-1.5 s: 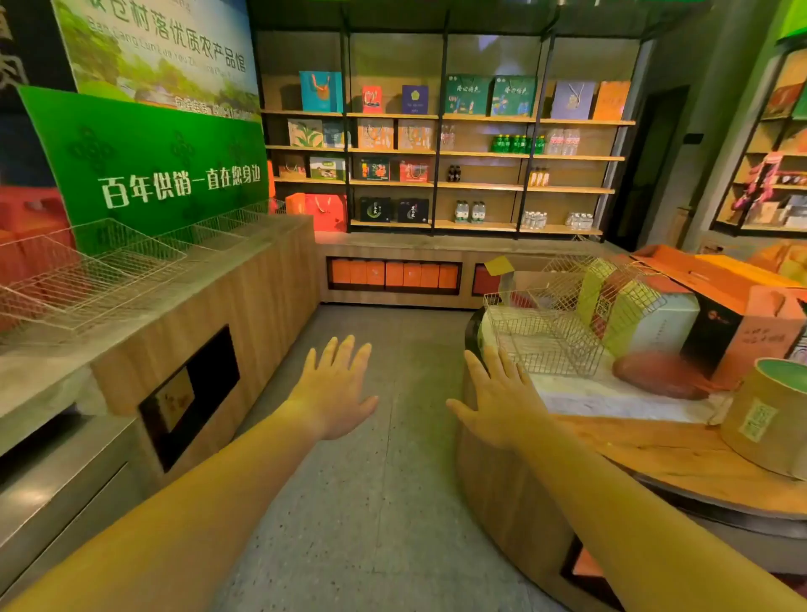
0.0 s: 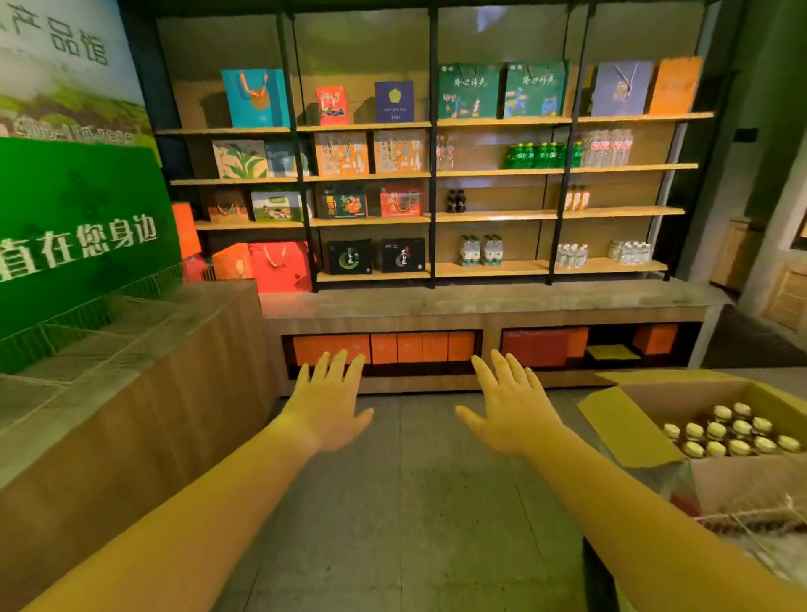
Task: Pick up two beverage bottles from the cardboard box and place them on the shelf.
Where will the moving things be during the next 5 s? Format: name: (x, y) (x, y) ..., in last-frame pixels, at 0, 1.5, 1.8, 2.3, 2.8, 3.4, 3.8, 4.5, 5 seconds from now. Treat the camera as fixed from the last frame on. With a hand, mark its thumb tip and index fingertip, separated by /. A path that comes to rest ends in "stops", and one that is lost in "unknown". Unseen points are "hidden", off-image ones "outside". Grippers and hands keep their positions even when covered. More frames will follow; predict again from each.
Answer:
Nescafe coffee bottle: hidden hidden hidden (729, 416) (729, 416) (736, 418) (733, 425) (746, 397) (780, 327)
Nescafe coffee bottle: hidden hidden hidden hidden hidden (670, 437) (669, 442) (690, 410) (749, 349)
left hand: (372, 402)/(360, 348) (564, 252)/(575, 235) (635, 264)/(655, 248) (721, 315)/(765, 306) (720, 367)/(766, 376) (735, 428)/(754, 448) (716, 433)/(731, 446) (727, 407)/(741, 416) (774, 346)/(799, 354)
right hand: (456, 401)/(477, 349) (593, 264)/(620, 253) (660, 279)/(696, 273) (713, 332)/(748, 337) (689, 373)/(707, 388) (667, 425)/(677, 452) (665, 433)/(675, 449) (686, 408)/(693, 410) (745, 348)/(767, 351)

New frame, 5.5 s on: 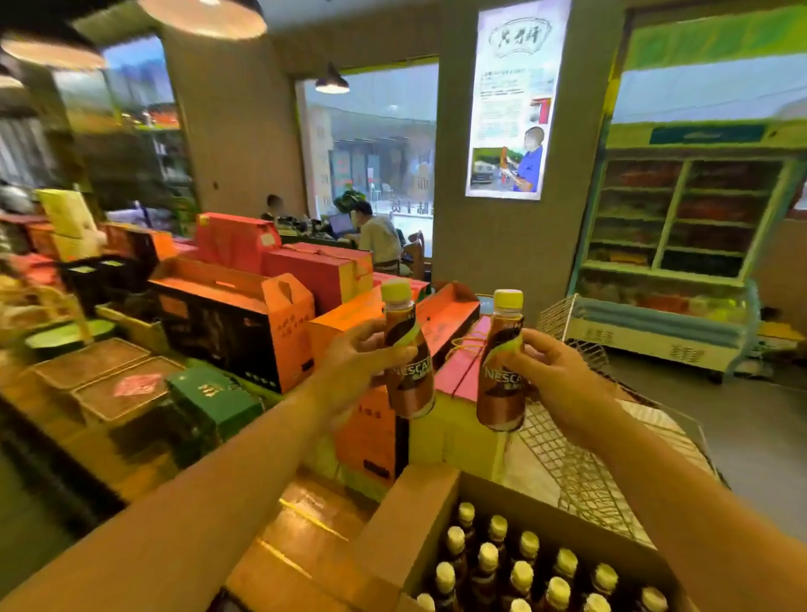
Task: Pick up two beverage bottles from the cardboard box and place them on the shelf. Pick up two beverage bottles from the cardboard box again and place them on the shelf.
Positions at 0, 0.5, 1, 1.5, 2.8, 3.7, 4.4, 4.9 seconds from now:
Nescafe coffee bottle: (406, 351) outside hidden hidden hidden hidden hidden hidden
Nescafe coffee bottle: (503, 361) outside hidden hidden hidden hidden hidden hidden
left hand: (419, 352)/(411, 320) outside unknown
right hand: (498, 354)/(490, 340) outside/(9, 336) unknown

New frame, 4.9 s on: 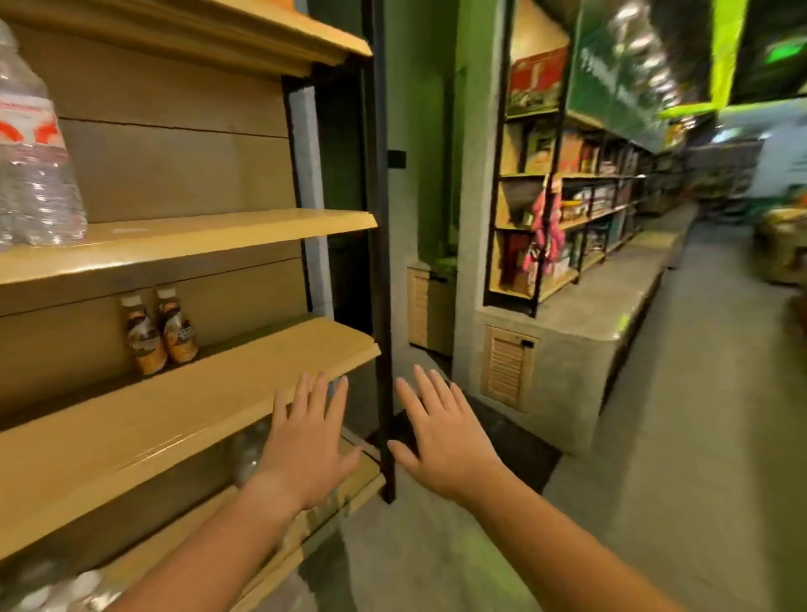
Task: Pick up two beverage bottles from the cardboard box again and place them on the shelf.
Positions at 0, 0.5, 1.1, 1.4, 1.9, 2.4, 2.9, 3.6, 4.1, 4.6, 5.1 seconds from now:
left hand: (366, 440)/(342, 374) outside unknown

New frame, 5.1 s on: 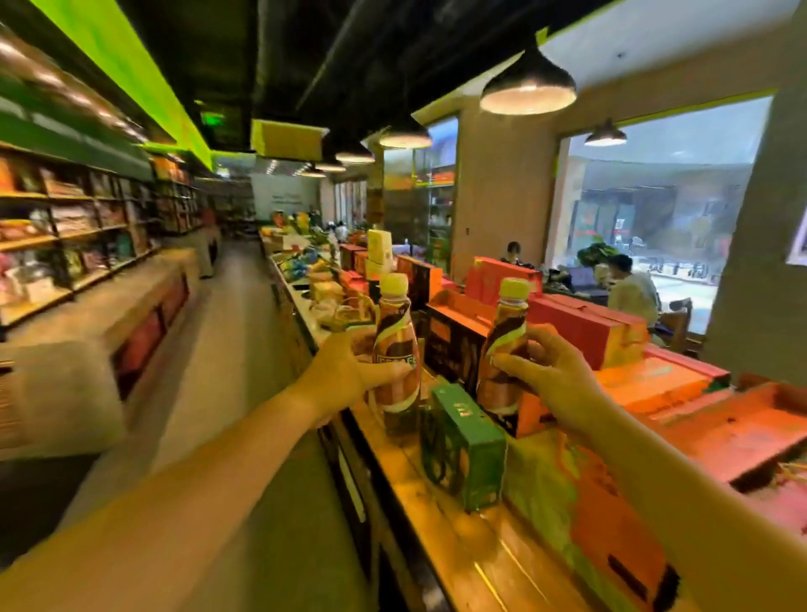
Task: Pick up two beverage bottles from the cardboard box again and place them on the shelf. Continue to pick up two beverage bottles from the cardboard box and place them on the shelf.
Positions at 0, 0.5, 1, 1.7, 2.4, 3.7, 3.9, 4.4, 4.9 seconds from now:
Nescafe coffee bottle: (395, 344) (14, 295) outside outside outside outside outside outside outside
Nescafe coffee bottle: (504, 350) (168, 287) outside outside outside outside outside outside outside
left hand: (409, 370)/(407, 345) (35, 311)/(23, 287) outside outside outside outside outside outside outside
right hand: (499, 365)/(501, 347) (148, 293)/(169, 279) outside outside outside outside outside outside outside

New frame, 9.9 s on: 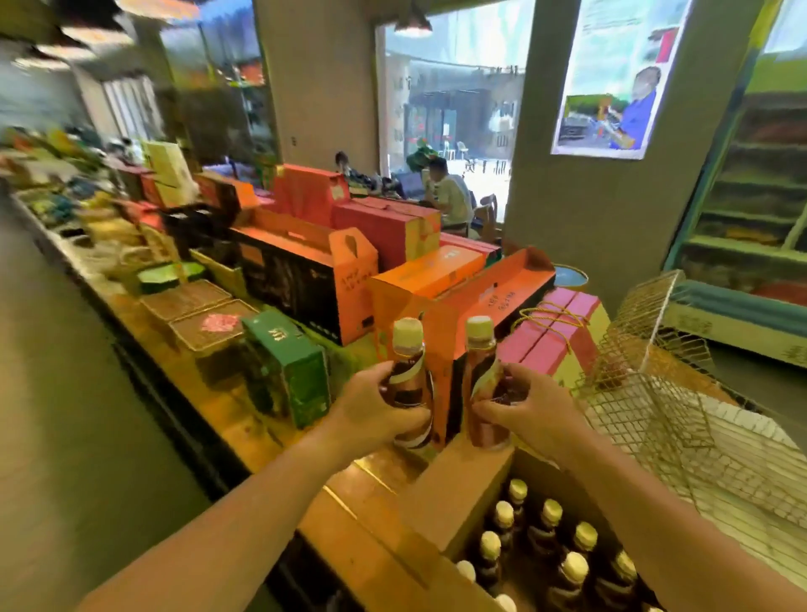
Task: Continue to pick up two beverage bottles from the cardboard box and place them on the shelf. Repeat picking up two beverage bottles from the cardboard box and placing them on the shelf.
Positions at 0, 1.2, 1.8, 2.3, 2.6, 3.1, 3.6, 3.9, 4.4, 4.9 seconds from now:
Nescafe coffee bottle: (409, 382) outside hidden hidden hidden hidden hidden hidden hidden hidden
Nescafe coffee bottle: (484, 381) outside hidden hidden hidden hidden hidden hidden hidden hidden
left hand: (428, 415)/(425, 382) outside unknown
right hand: (474, 407)/(479, 382) outside unknown

